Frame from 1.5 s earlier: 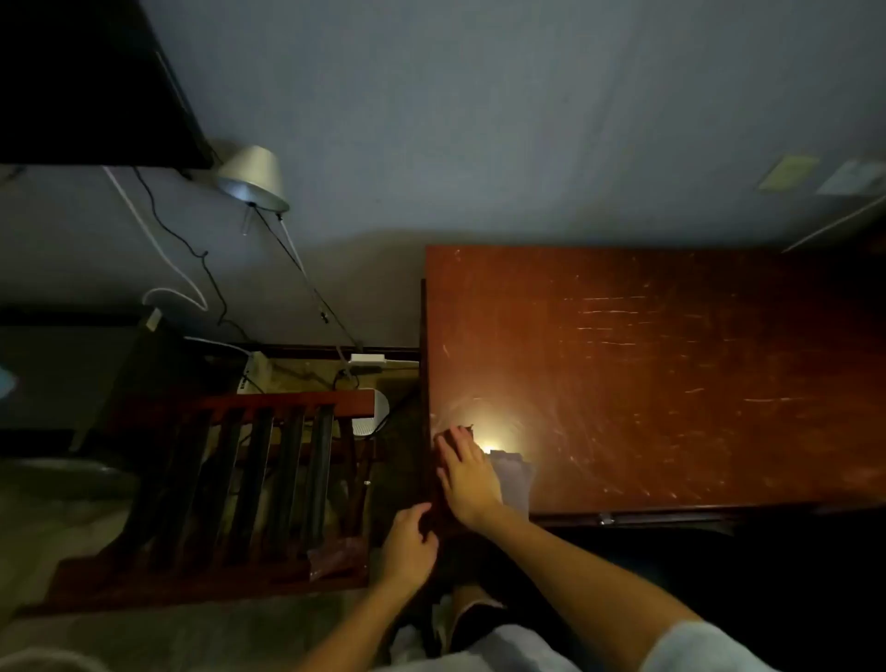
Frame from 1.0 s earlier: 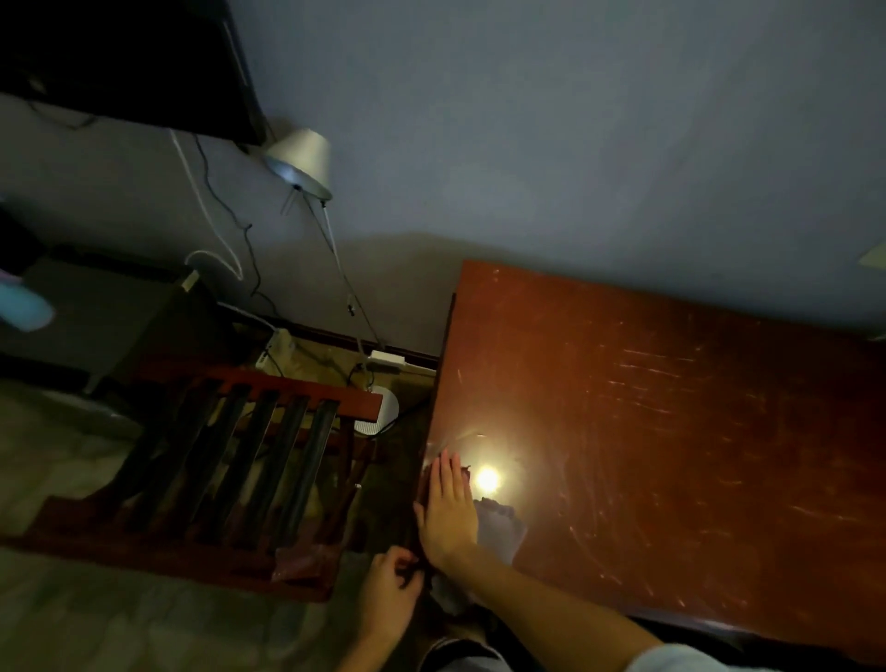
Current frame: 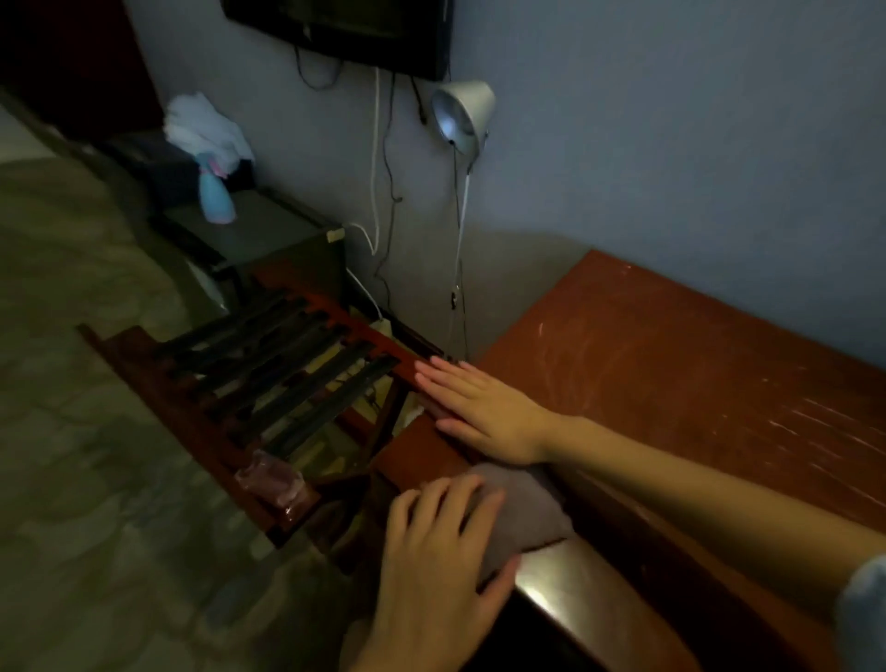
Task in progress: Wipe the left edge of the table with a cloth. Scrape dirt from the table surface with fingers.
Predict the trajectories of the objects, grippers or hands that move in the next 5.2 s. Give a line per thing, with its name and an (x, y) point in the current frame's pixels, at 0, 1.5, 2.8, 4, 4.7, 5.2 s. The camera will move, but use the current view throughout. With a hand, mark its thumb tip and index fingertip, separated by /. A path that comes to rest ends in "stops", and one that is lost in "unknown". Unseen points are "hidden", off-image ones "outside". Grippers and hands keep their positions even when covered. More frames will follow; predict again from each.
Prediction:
grey-purple cloth: (518, 511) (367, 459) (425, 420) (444, 428) (357, 453) (382, 453)
small dark red cloth: hidden hidden hidden hidden (509, 366) (498, 340)
left hand: (518, 573)/(506, 505) (345, 480)/(344, 450) (418, 433)/(411, 409) (457, 463)/(442, 449) (474, 381)/(455, 368) (481, 374)/(467, 356)
right hand: (439, 418)/(421, 369) (393, 506)/(370, 449) (490, 463)/(463, 403) (502, 374)/(486, 336) (526, 381)/(506, 334) (502, 349)/(496, 310)

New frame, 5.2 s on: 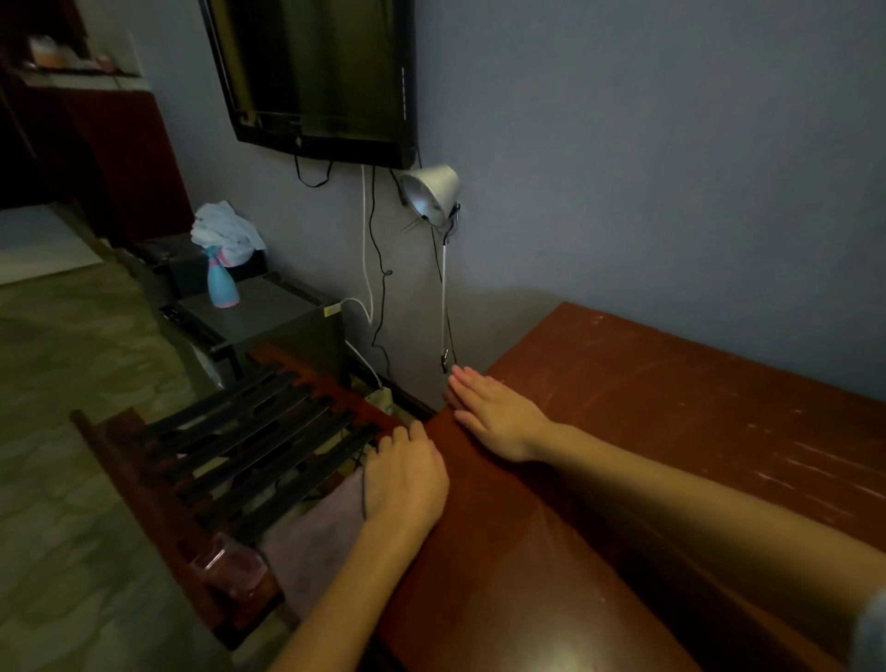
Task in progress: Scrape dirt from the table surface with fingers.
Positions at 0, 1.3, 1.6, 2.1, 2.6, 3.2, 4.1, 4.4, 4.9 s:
small dark red cloth: (453, 399) (505, 402) (485, 421) (506, 415) (519, 395) (551, 364) (535, 385) (540, 337) (543, 366)
left hand: (429, 435)/(419, 418) (445, 435)/(447, 409) (470, 413)/(463, 390) (473, 392)/(467, 380) (471, 394)/(470, 387) (476, 393)/(475, 381) (477, 408)/(475, 398) (477, 397)/(477, 390) (480, 400)/(478, 392)
right hand: (455, 408)/(451, 368) (490, 362)/(498, 371) (462, 376)/(470, 382) (479, 374)/(491, 382) (503, 358)/(511, 368) (544, 334)/(550, 344) (516, 348)/(523, 357) (536, 314)/(542, 323) (529, 335)/(536, 345)

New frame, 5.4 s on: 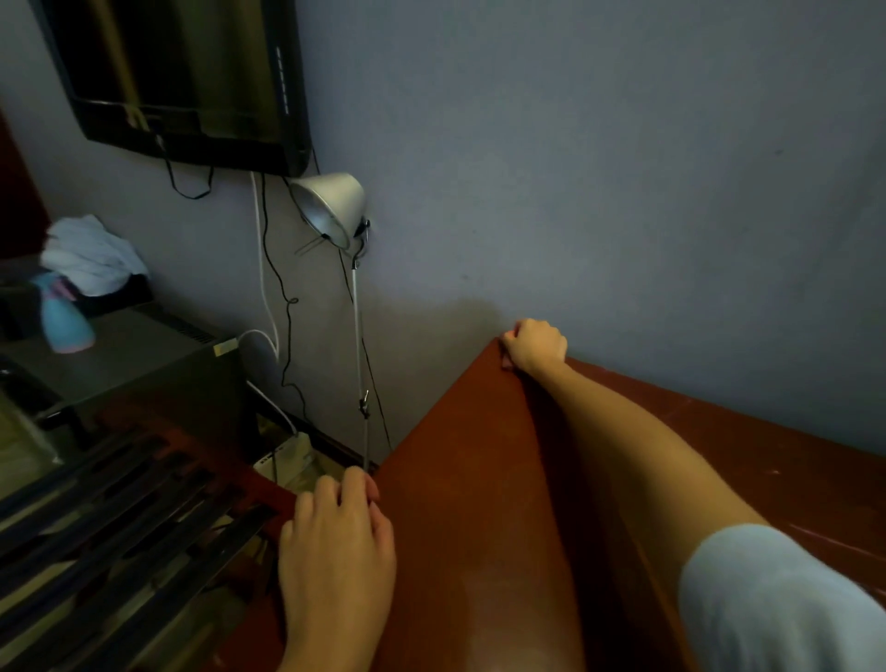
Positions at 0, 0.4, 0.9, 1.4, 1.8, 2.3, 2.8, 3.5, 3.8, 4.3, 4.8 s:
small dark red cloth: (508, 359) (484, 407) (509, 361) (451, 409) (538, 370) (470, 411) (564, 405) (560, 419) (493, 517) (570, 506) (515, 481)
left hand: (386, 497)/(386, 485) (380, 510)/(380, 500) (383, 505)/(383, 495) (379, 518)/(379, 508) (383, 490)/(383, 479) (378, 510)/(378, 498) (377, 514)/(377, 505) (377, 506)/(375, 499) (375, 510)/(371, 502) (374, 499)/(369, 490) (373, 499)/(368, 483)
right hand: (511, 335)/(516, 348) (466, 368)/(476, 384) (515, 334)/(519, 347) (440, 371)/(449, 384) (541, 345)/(547, 360) (452, 371)/(464, 386) (557, 369)/(567, 387) (546, 380)/(564, 398) (447, 460)/(467, 471) (535, 445)/(553, 463) (490, 426)/(506, 446)

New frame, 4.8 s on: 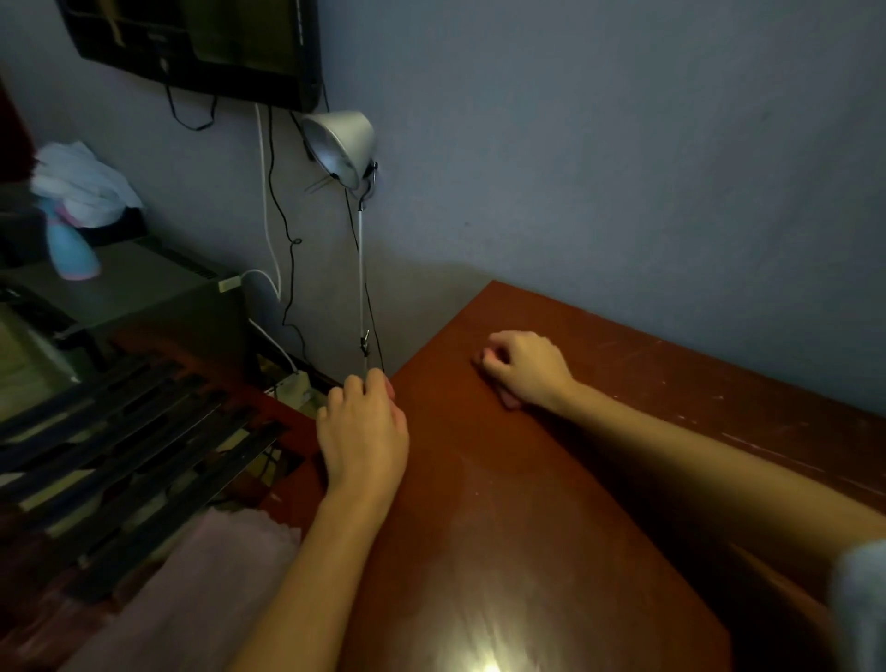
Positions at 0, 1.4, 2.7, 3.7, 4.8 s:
grey-purple cloth: (201, 596) (309, 524) (201, 517) (89, 561) (324, 536)
small dark red cloth: (505, 395) (476, 451) (303, 585) (209, 631) (518, 646)
left hand: (389, 399)/(384, 387) (287, 519)/(277, 490) (157, 573)/(128, 583) (19, 635)/outside (338, 560)/(309, 558)
right hand: (487, 349)/(500, 366) (463, 395)/(474, 419) (261, 501)/(280, 522) (172, 547)/(192, 563) (483, 548)/(503, 580)

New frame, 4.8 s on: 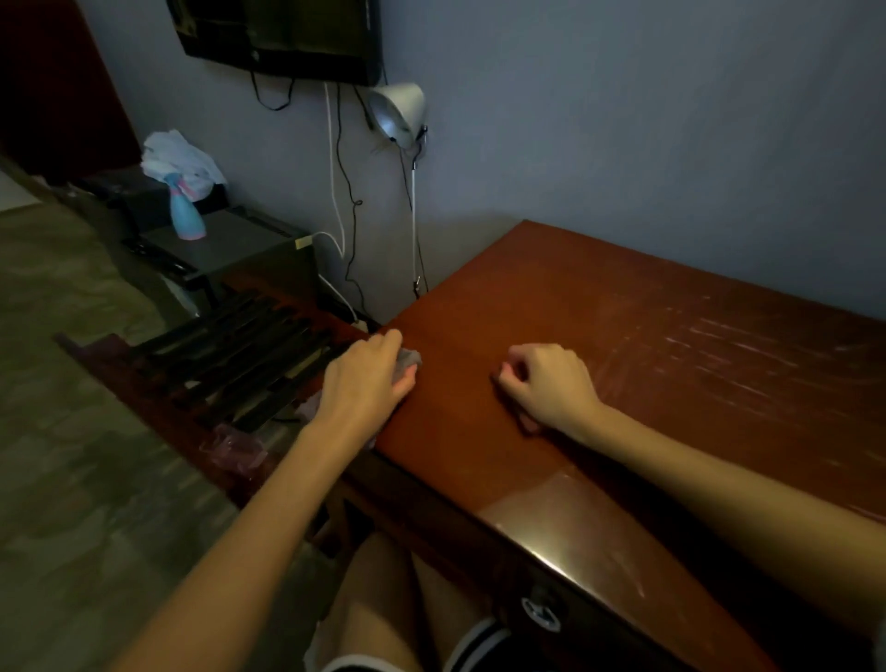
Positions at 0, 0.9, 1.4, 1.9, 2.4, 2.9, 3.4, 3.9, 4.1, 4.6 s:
grey-purple cloth: (403, 364) (397, 360) (328, 397) (350, 395) stops
small dark red cloth: (526, 417) (475, 398) (565, 428) (570, 513) (558, 591) (523, 555) (557, 439) (640, 421) (546, 394) (626, 374)
left hand: (416, 357)/(400, 354) (414, 359)/(396, 362) (436, 356)/(416, 344) (485, 367)/(484, 364) (486, 379)/(486, 379) stops
right hand: (505, 362)/(518, 380) (469, 345)/(474, 362) (551, 366)/(561, 394) (532, 438)/(555, 455) (519, 505)/(543, 520) (483, 480)/(505, 493) (538, 377)/(545, 395) (617, 360)/(623, 381) (531, 341)/(535, 357) (611, 326)/(615, 347)

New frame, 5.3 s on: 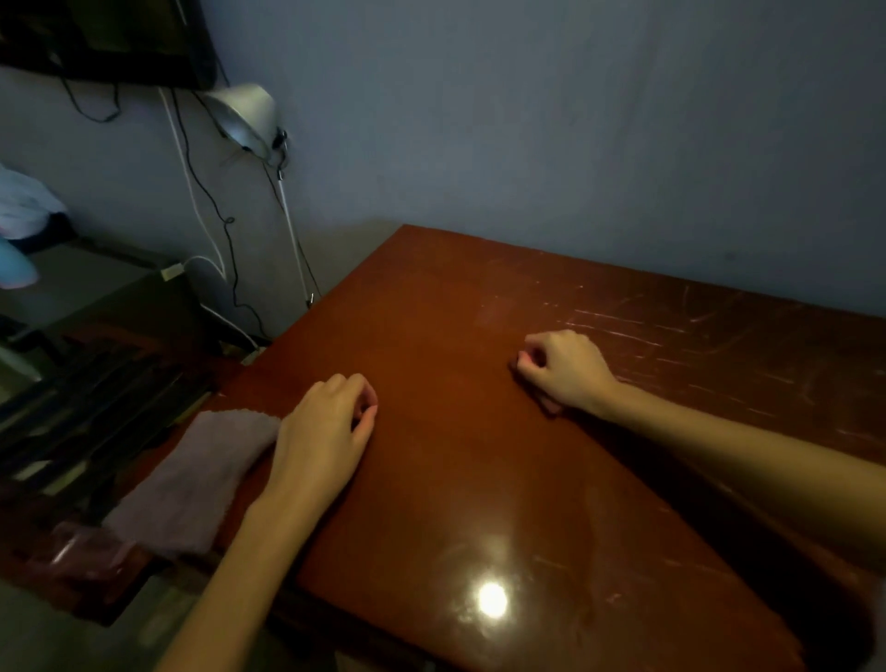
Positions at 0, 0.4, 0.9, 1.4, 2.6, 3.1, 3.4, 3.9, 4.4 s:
small dark red cloth: (545, 399) (450, 375) (489, 316) (537, 319) (460, 308) (490, 255) (443, 284) (564, 282) (527, 332)
left hand: (375, 402)/(377, 401) (398, 319)/(391, 321) (418, 307)/(412, 310) stops
right hand: (520, 349)/(531, 370) (428, 330)/(440, 341) (485, 280)/(490, 292) (526, 283)/(533, 298) (448, 274)/(456, 283) (498, 234)/(507, 242) (438, 254)/(442, 262) (569, 258)/(575, 273) (511, 295)/(522, 304)

